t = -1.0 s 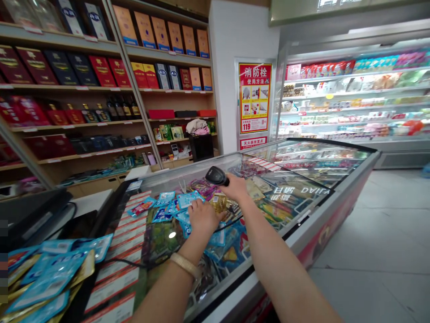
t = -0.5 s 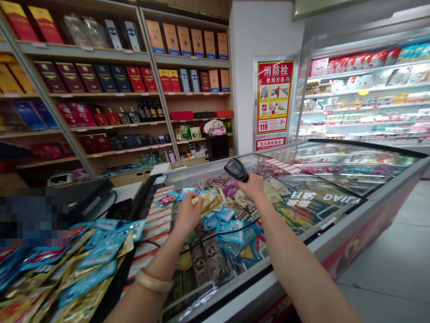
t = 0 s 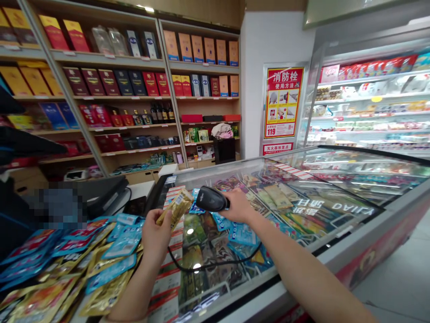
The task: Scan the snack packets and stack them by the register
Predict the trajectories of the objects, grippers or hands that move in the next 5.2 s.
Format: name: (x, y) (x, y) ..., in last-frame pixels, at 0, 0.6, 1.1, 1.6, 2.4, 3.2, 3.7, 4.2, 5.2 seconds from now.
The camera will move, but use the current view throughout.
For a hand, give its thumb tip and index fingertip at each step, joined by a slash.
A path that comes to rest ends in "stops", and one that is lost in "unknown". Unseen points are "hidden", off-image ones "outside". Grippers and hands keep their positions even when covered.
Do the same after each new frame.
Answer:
black barcode scanner: (212, 199) (209, 204) (219, 195) (244, 193) (240, 196) (240, 201) (238, 205) (228, 216) (235, 210)
gold snack packet: (177, 208) (173, 208) (107, 219) (102, 231) (109, 237) stops
light blue snack packet: hidden hidden hidden (243, 231) (243, 231) (245, 236) (194, 208) (189, 207) (114, 211)
left hand: (170, 211)/(165, 216) (171, 212)/(168, 217) (113, 223)/(92, 222) (161, 217)/(154, 208) (230, 240)/(235, 228) (237, 245)/(239, 234) (186, 212)/(180, 210) (187, 213)/(177, 210) (127, 208)/(118, 204)
right hand: (217, 211)/(218, 205) (215, 216)/(217, 210) (223, 205)/(222, 198) (246, 205)/(248, 198) (244, 208)/(244, 202) (243, 211)/(242, 203) (240, 216)/(241, 210) (235, 226)/(233, 218) (239, 220)/(237, 211)

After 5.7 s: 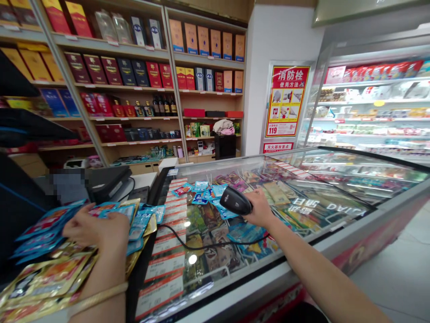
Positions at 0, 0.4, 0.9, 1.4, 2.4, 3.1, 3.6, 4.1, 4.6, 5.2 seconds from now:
black barcode scanner: (235, 201) (244, 189) (243, 191) (242, 194) (228, 213) (234, 204) (240, 200) (247, 190) (245, 190) (243, 192)
light blue snack packet: (113, 213) (117, 221) stops
blue snack packet with dark label: hidden hidden (213, 203) (195, 196) (192, 201) (176, 194) (150, 201) (118, 211) stops
left hand: (115, 209)/(94, 205) (188, 201)/(189, 192) (218, 220)/(224, 212) (187, 197)/(185, 192) (190, 208)/(190, 200) (167, 198)/(170, 192) unknown
right hand: (239, 210)/(238, 204) (247, 200)/(249, 196) (247, 201)/(249, 198) (245, 204)/(246, 199) (238, 220)/(232, 209) (241, 213)/(237, 204) (243, 208)/(242, 200) (250, 200)/(249, 193) (248, 200)/(250, 195) (246, 203)/(248, 197)

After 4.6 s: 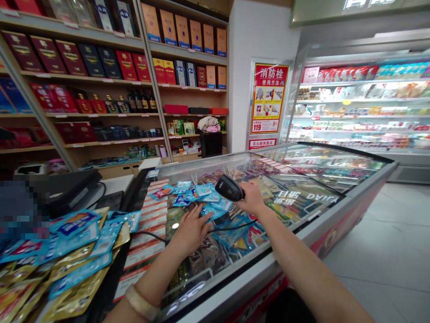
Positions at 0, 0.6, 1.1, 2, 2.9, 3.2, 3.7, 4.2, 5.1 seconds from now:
black barcode scanner: (229, 188) (226, 191) (225, 194) (217, 203) (222, 202) (222, 202) (226, 194) (224, 196) (219, 202)
light blue snack packet: (213, 211) (213, 211) (202, 216) (171, 198) (90, 217) (54, 225) (57, 222) stops
light blue snack packet: (224, 205) (224, 205) (224, 205) (224, 205) (224, 205) (224, 205) (224, 205) (210, 214) (179, 202)
left hand: (208, 224)/(212, 215) (208, 221)/(206, 208) (197, 221)/(194, 212) (164, 202)/(160, 199) unknown
right hand: (232, 198)/(234, 193) (230, 201)/(232, 195) (227, 204)/(229, 197) (222, 213)/(222, 207) (227, 211)/(224, 206) (226, 211)/(224, 205) (229, 204)/(229, 198) (230, 206)/(228, 201) (226, 212)/(225, 206)

